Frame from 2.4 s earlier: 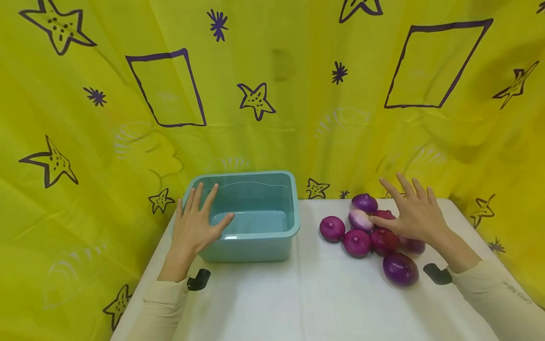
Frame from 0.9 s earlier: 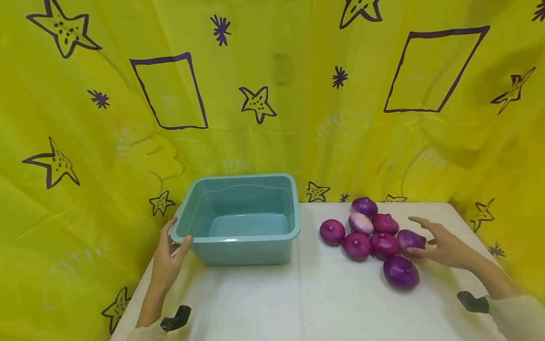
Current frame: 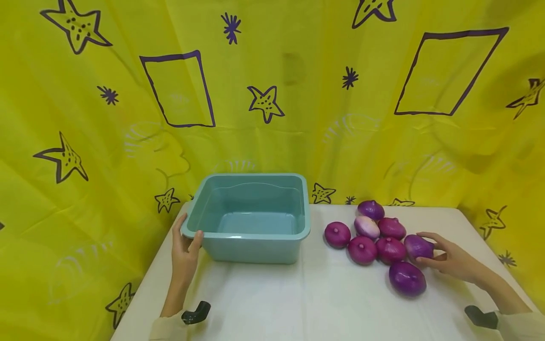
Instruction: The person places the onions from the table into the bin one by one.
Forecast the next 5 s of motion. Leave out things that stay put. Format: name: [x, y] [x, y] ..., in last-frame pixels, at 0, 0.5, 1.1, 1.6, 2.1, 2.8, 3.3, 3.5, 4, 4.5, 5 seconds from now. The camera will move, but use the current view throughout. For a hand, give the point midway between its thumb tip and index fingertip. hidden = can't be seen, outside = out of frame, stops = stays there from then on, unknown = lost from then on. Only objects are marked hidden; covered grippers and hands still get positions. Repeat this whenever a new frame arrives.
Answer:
purple onion with pale underside: [419, 247] [421, 228] [410, 190] [379, 176] [308, 167] [246, 183] [238, 194] [239, 195] [227, 215] stops
right hand: [425, 249] [425, 229] [413, 191] [381, 177] [311, 169] [247, 185] [239, 196] [239, 197] [241, 193] [265, 185] [332, 196]

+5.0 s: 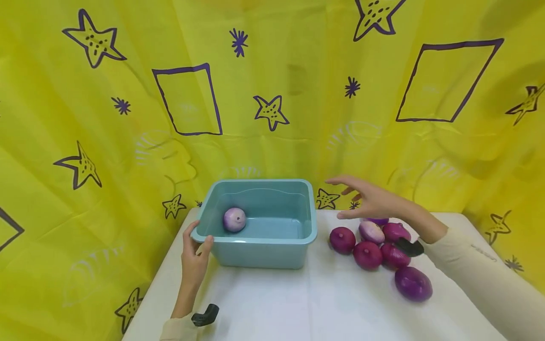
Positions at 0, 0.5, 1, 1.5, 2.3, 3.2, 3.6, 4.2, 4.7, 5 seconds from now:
dark purple onion: [413, 283] [413, 283] [413, 283] [412, 283] [415, 265] [388, 192] [376, 187] [301, 181] [263, 192] [254, 200]
right hand: [337, 200] [388, 235] [418, 275] [417, 285] [419, 264] [394, 193] [380, 187] [307, 179] [267, 191] [259, 201]

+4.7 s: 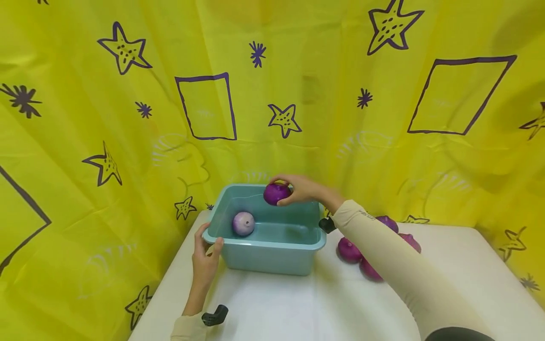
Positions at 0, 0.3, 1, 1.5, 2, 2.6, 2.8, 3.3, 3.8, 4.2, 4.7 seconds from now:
dark purple onion: [277, 194] [268, 202] [270, 229] stops
magenta onion: [410, 243] [410, 243] [410, 243] [410, 243] [410, 243] [410, 243] [410, 243] [410, 243] [405, 241] [405, 242] [409, 232]
right hand: [278, 196] [269, 205] [268, 205] [281, 195] [324, 191] [371, 201] [383, 206] [408, 236] [410, 244] [411, 243] [413, 234]

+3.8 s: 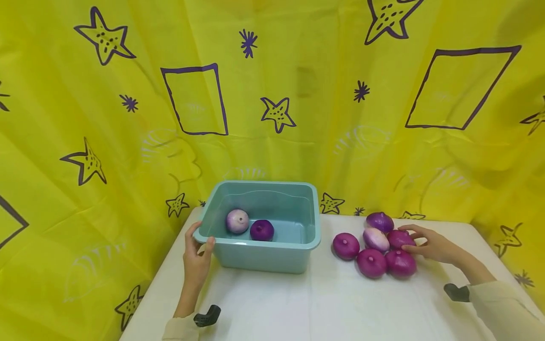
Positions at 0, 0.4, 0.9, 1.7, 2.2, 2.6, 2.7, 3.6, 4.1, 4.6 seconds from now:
magenta onion: [401, 240] [401, 240] [405, 231] [400, 185] [386, 183] [353, 178] [336, 178] [275, 197] [272, 202] [290, 227]
right hand: [406, 241] [407, 241] [409, 231] [404, 187] [390, 185] [356, 180] [340, 180] [276, 198] [274, 202] [272, 196]

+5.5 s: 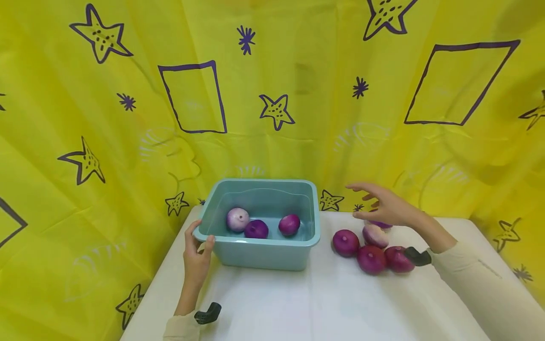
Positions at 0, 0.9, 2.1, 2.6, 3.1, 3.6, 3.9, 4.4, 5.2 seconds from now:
magenta onion: [399, 260] [400, 259] [399, 244] [382, 214] [363, 193] [326, 182] [294, 181] [265, 190] [273, 221]
right hand: [356, 202] [402, 258] [401, 246] [384, 216] [366, 196] [327, 185] [296, 185] [265, 192] [258, 195]

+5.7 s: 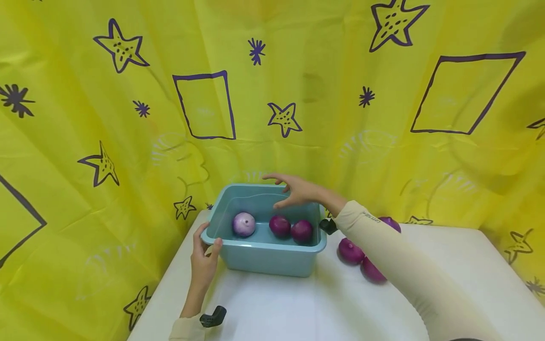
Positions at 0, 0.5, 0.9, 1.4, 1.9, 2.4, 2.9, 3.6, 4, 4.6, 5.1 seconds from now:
purple onion with pointed tip: [391, 224] [391, 224] [391, 224] [391, 224] [391, 224] [390, 226] [390, 226] [402, 218] [405, 200] [407, 186] [406, 187]
right hand: [273, 193] [321, 189] [351, 192] [374, 204] [391, 223] [390, 228] [391, 228] [399, 220] [405, 202] [408, 189] [407, 188]

